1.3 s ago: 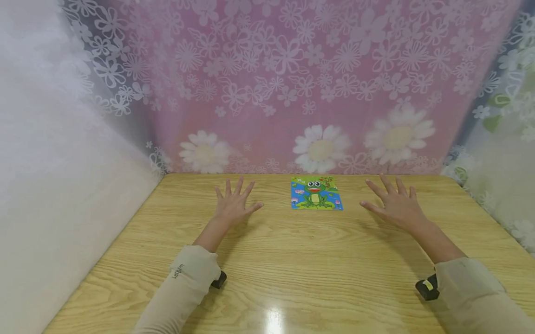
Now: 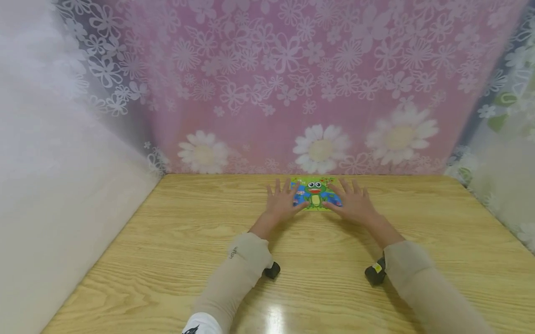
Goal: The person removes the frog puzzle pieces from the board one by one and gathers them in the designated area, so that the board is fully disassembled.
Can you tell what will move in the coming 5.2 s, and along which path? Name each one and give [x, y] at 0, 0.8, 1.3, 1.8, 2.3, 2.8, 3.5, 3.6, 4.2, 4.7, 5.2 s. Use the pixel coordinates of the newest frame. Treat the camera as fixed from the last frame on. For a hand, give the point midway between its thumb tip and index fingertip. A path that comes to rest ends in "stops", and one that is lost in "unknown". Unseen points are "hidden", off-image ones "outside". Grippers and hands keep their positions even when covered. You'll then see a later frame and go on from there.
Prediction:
frog puzzle board: [315, 194] [316, 194] [315, 195] [311, 200] [307, 205] [302, 210] [294, 216] [292, 217] [285, 223] [279, 228] [272, 233]
green and blue corner puzzle piece: [299, 183] [299, 183] [298, 184] [294, 188] [290, 193] [285, 197] [277, 201] [275, 203] [268, 207] [262, 212] [256, 217]
frog eyes puzzle piece: [314, 184] [314, 184] [313, 184] [310, 189] [306, 194] [301, 198] [294, 204] [292, 205] [285, 210] [279, 215] [273, 219]
fruit tree corner puzzle piece: [329, 183] [329, 184] [328, 184] [325, 188] [321, 193] [316, 197] [309, 203] [307, 204] [301, 209] [295, 213] [290, 218]

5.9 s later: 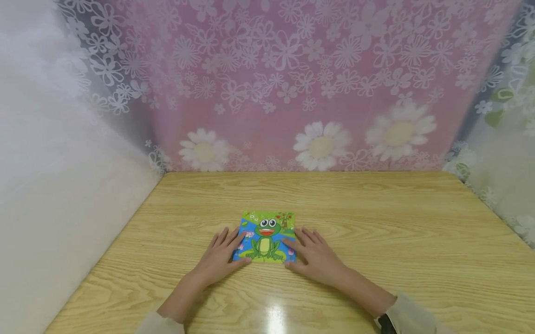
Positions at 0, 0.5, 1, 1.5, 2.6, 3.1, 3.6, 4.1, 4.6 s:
right hand: [289, 251] [287, 256] [288, 249] [264, 230] [255, 220] stops

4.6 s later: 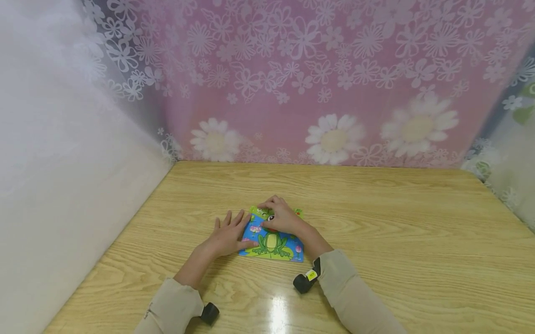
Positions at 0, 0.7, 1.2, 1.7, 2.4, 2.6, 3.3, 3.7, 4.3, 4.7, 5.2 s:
green and blue corner puzzle piece: [262, 213] [266, 213] [271, 212] [287, 211] [310, 213] [315, 215] stops
right hand: [264, 215] [265, 214] [271, 211] [290, 209] [316, 210] [321, 212] [324, 217] [324, 218] [324, 218] [321, 216] [290, 215]

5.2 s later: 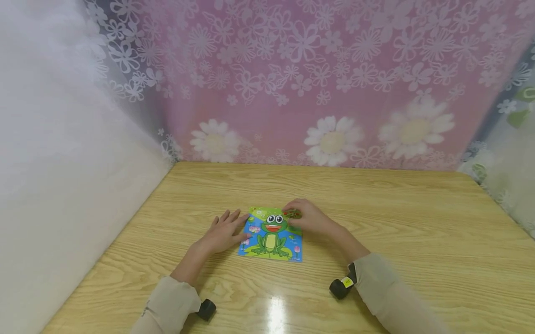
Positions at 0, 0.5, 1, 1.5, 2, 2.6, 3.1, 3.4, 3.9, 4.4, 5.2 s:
frog eyes puzzle piece: [274, 218] [272, 218] [272, 218] [273, 217] [275, 217] [276, 217] [276, 216] [281, 215] [305, 213] [332, 213] [341, 219]
right hand: [289, 216] [280, 215] [279, 215] [280, 213] [279, 215] [279, 217] [280, 215] [284, 214] [308, 212] [335, 211] [346, 218]

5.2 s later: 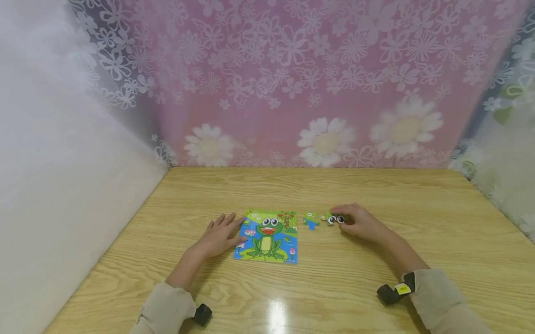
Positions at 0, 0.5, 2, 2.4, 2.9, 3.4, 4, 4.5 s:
right hand: [340, 217] [340, 218] [303, 215] [291, 219] stops

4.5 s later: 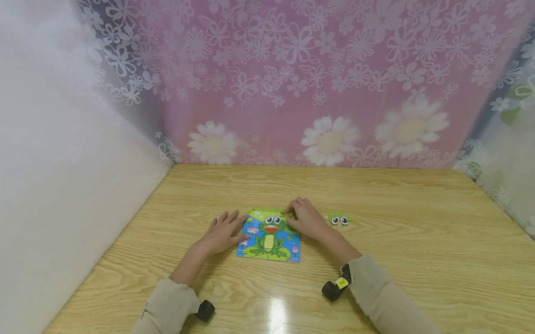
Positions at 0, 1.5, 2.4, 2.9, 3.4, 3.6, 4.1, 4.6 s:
fruit tree corner puzzle piece: [290, 217] [292, 217] [335, 214] [358, 216] [365, 220] stops
right hand: [293, 215] [294, 216] [340, 212] [363, 212] [370, 219] [369, 221] [369, 221] [364, 217]

